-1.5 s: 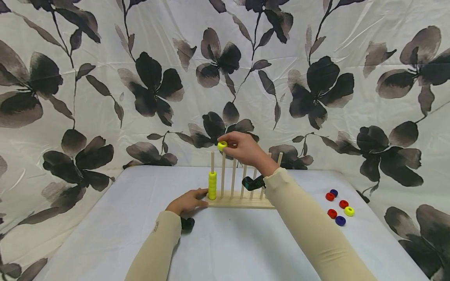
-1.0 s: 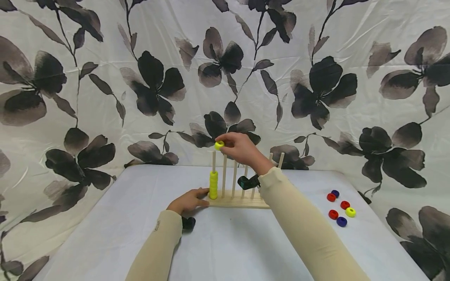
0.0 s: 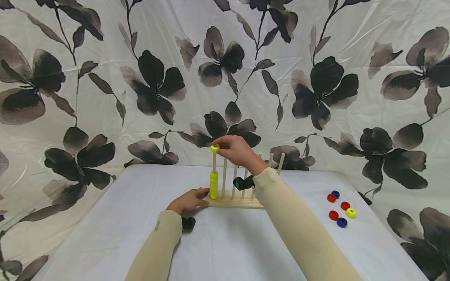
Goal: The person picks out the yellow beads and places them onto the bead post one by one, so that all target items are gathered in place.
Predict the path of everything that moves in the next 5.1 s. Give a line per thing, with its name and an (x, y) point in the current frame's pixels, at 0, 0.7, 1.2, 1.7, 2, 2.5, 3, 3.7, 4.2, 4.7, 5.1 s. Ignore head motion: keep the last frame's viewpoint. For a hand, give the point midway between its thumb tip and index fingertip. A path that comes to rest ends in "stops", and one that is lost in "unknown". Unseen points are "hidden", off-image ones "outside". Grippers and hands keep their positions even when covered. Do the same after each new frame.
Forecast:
yellow bead: (214, 148) (214, 150) (214, 169) stops
right hand: (208, 149) (208, 150) (209, 150) (212, 150) (217, 149) (230, 152) (253, 158) (287, 167) (311, 179) (325, 192) (337, 200)

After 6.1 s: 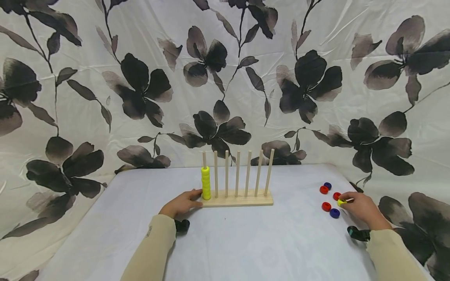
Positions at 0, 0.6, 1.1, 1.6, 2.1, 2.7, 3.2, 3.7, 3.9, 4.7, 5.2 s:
yellow bead: (342, 202) (341, 203) (338, 198) (325, 195) (307, 192) (286, 186) (271, 182) (254, 177) (247, 173) (227, 156) (215, 150)
right hand: (332, 202) (330, 203) (326, 199) (312, 195) (295, 191) (276, 186) (261, 183) (244, 179) (238, 174) (219, 157) (208, 150)

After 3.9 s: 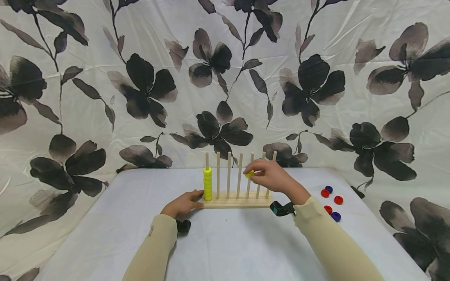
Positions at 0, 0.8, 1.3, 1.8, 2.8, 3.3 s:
yellow bead: (250, 174) (230, 157) (219, 150) (211, 149) (207, 151) (207, 166)
right hand: (240, 175) (222, 158) (211, 151) (204, 150) (200, 151) (200, 152)

